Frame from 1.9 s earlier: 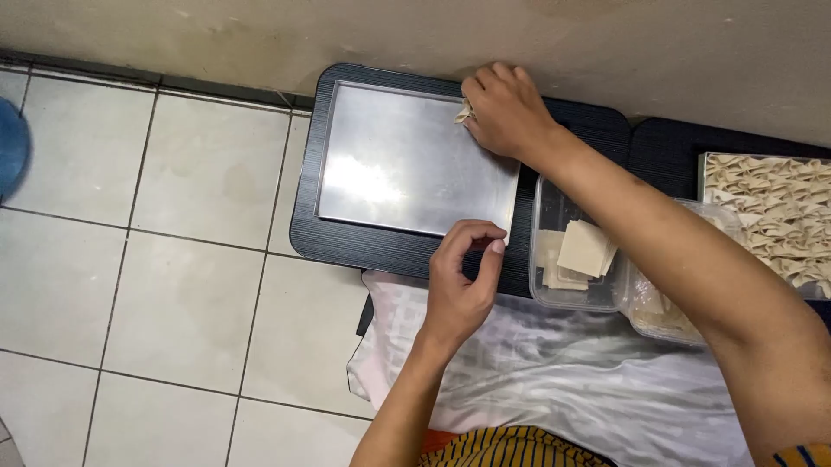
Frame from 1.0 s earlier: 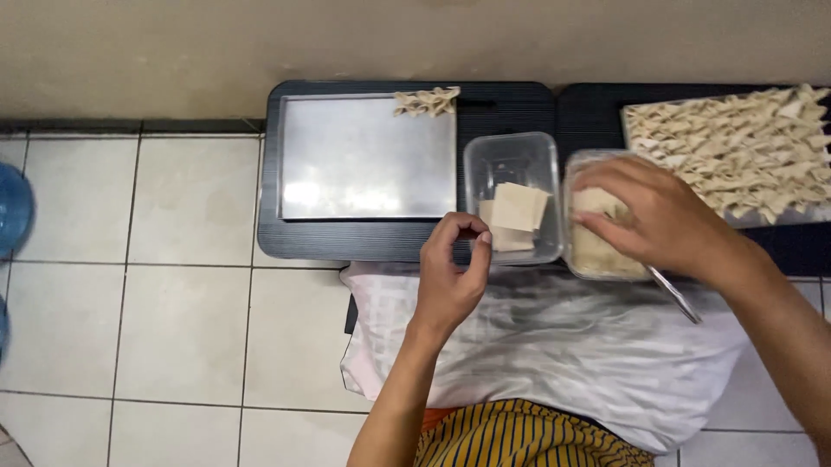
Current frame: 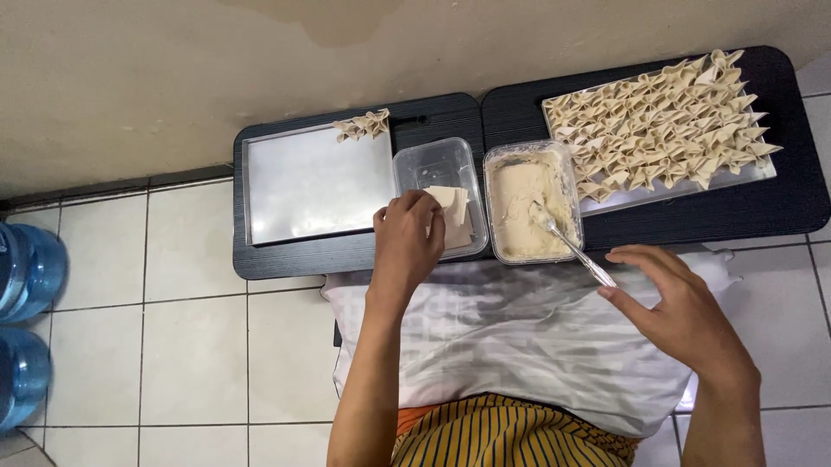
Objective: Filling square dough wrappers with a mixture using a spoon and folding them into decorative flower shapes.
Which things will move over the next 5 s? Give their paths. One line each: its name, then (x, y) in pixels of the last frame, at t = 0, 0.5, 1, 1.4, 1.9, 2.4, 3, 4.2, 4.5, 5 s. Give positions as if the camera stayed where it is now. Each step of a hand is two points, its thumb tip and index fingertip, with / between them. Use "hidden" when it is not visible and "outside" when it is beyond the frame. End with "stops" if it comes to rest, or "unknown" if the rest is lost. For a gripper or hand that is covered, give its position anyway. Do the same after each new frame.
square dough wrapper: (447, 206) (467, 221) (477, 205) (488, 207) (493, 216) (493, 221) (497, 219) (480, 207) stops
metal spoon: (575, 248) (573, 247) (575, 251) (584, 224) (584, 207) (594, 200) (609, 201) (633, 218) (583, 239) (592, 239)
left hand: (438, 217)/(438, 214) (437, 212)/(452, 211) (467, 207)/(470, 195) (479, 208)/(484, 187) (479, 216)/(489, 192) (480, 220)/(490, 196) (480, 220)/(490, 197) (467, 208)/(474, 201) (469, 210)/(478, 204) (471, 207)/(482, 199)
right hand: (606, 296)/(614, 261) (605, 290)/(605, 264) (591, 298)/(586, 268) (603, 244)/(595, 235) (597, 193)/(580, 197) (606, 185)/(583, 198) (626, 186)/(603, 198) (656, 207)/(635, 215) (584, 231)/(582, 245) (594, 240)/(588, 237)

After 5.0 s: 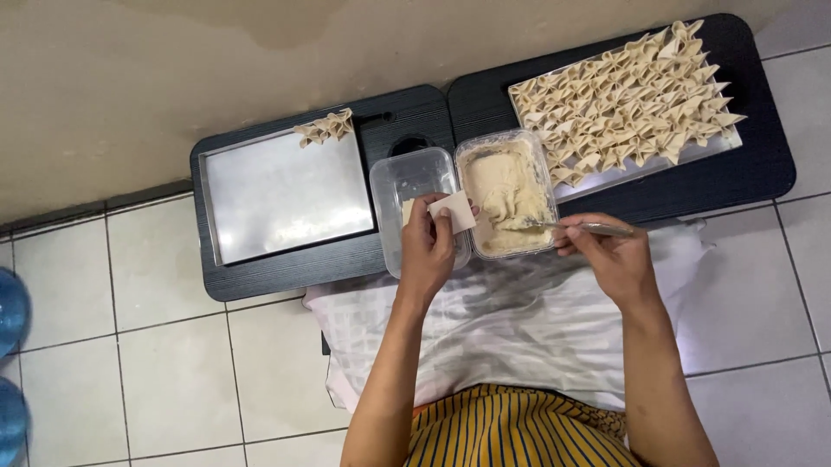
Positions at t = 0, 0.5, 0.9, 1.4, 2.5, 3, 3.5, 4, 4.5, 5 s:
square dough wrapper: (452, 213) (454, 213) (450, 213) (449, 210) (447, 211) (460, 213) (471, 239) (469, 233) stops
metal spoon: (566, 226) (576, 221) (576, 220) (580, 213) (605, 214) (589, 229) (582, 241) (580, 252) (586, 265) (586, 262)
left hand: (442, 210)/(452, 200) (443, 211)/(454, 199) (439, 212)/(448, 200) (438, 209)/(447, 199) (440, 209)/(441, 195) (445, 213)/(458, 190) (451, 244)/(462, 205) (458, 246)/(468, 222) (460, 244)/(469, 238) (450, 248)/(458, 225)
right hand: (569, 226)/(563, 223) (596, 211)/(577, 218) (598, 211)/(582, 212) (606, 207)/(591, 209) (643, 211)/(624, 210) (627, 224)/(603, 221) (622, 235)/(598, 234) (618, 269)/(603, 255) (609, 280)/(597, 271) (617, 280)/(603, 271)

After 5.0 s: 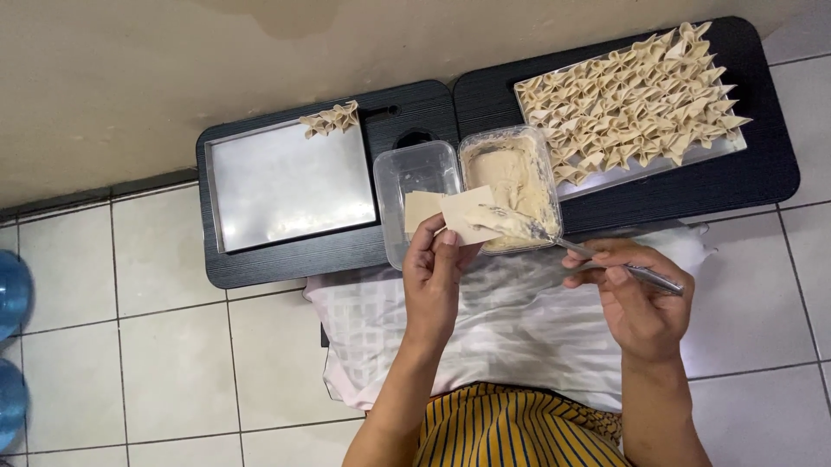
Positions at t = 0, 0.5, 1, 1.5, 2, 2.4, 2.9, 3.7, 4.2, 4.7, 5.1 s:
metal spoon: (584, 252) (581, 261) (585, 262) (597, 256) (583, 257) (585, 261) stops
left hand: (450, 235)/(459, 214) (458, 240)/(471, 224) (455, 232)/(476, 230) (449, 236)/(467, 221) (462, 236)/(476, 260) (451, 235)/(479, 236) (449, 233)/(475, 238) (447, 232)/(466, 255) (456, 230)/(480, 249) (452, 232)/(477, 219) (454, 234)/(480, 235)
right hand: (615, 270)/(601, 261) (606, 283)/(599, 263) (609, 274)/(589, 263) (613, 271)/(603, 246) (607, 278)/(595, 262) (613, 283)/(598, 268) (605, 283)/(593, 257) (620, 275)/(608, 263) (606, 284)/(589, 268) (601, 278)/(591, 246) (607, 281)/(592, 264)

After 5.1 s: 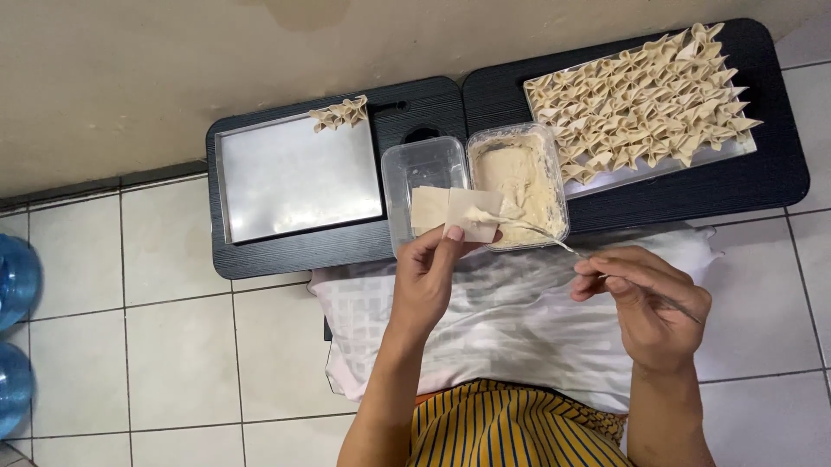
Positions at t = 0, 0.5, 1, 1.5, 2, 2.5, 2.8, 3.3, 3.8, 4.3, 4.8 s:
square dough wrapper: (473, 215) (473, 210) (482, 219) (473, 215) (489, 221) (475, 216) (480, 218) (481, 218) (476, 213) (481, 216) (466, 215)
left hand: (459, 231)/(485, 232) (460, 231)/(487, 231) (452, 227)/(465, 259) (449, 229)/(480, 234) (467, 229)/(487, 232) (452, 225)/(464, 251) (460, 229)/(480, 227) (454, 228)/(477, 229) (451, 229)/(475, 215) (458, 228)/(483, 243) (444, 225)/(457, 257)

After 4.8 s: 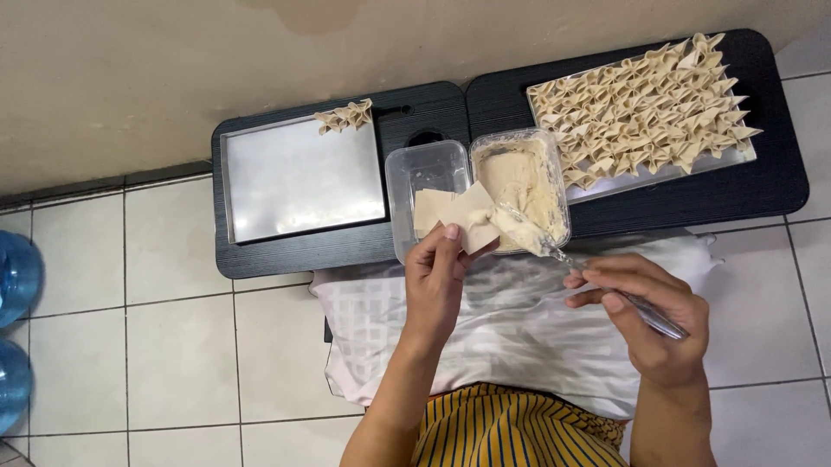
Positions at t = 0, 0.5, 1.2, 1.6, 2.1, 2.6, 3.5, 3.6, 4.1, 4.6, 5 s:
square dough wrapper: (471, 218) (484, 226) (477, 214) (472, 223) (483, 236) (487, 240) (482, 230) (481, 228) (473, 218) (482, 220) (476, 217)
left hand: (449, 227)/(461, 259) (456, 235)/(482, 229) (464, 239)/(479, 225) (463, 233)/(480, 230) (461, 238)/(478, 238) (463, 228)/(480, 249) (457, 229)/(469, 224) (456, 228)/(466, 219) (452, 228)/(466, 215) (471, 237)/(489, 240) (463, 232)/(483, 249)
right hand: (606, 299)/(591, 279) (625, 294)/(605, 273) (606, 287)/(594, 264) (605, 294)/(597, 275) (635, 291)/(608, 276) (636, 292)/(612, 280) (620, 294)/(608, 273) (621, 299)/(605, 279) (607, 289)/(600, 272) (605, 293)/(601, 271) (628, 296)/(607, 278)

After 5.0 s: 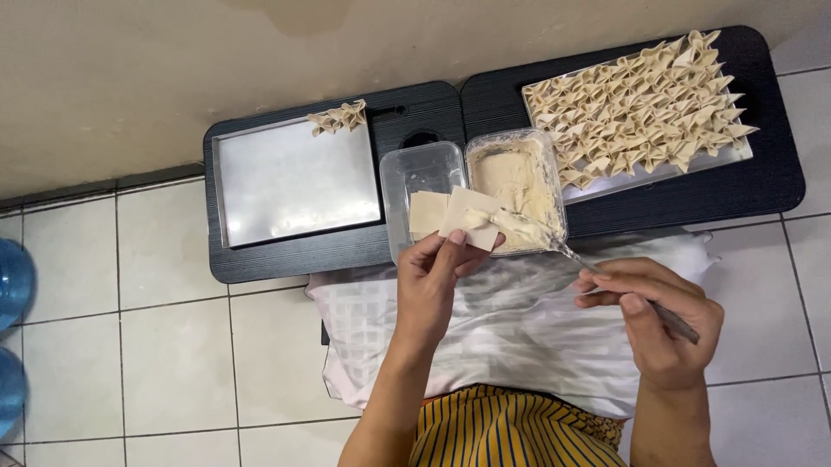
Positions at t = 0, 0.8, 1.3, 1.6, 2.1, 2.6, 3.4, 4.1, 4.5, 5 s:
metal spoon: (597, 274) (584, 285) (594, 292) (600, 283) (602, 278) (605, 269) (626, 259) (614, 234) (569, 243) (577, 243)
left hand: (459, 234)/(478, 251) (463, 236)/(486, 238) (462, 241)/(485, 234) (449, 233)/(460, 267) (448, 223)/(476, 235) (457, 220)/(483, 232) (449, 215)/(460, 246) (450, 226)/(480, 236) (447, 230)/(468, 214) (454, 234)/(473, 209)
right hand: (624, 295)/(602, 278) (599, 311)/(585, 285) (597, 308)/(588, 287) (607, 300)/(597, 279) (614, 297)/(600, 278) (610, 288)/(596, 268) (632, 282)/(624, 260) (618, 249)/(612, 228) (566, 250)/(557, 239) (580, 250)/(578, 232)

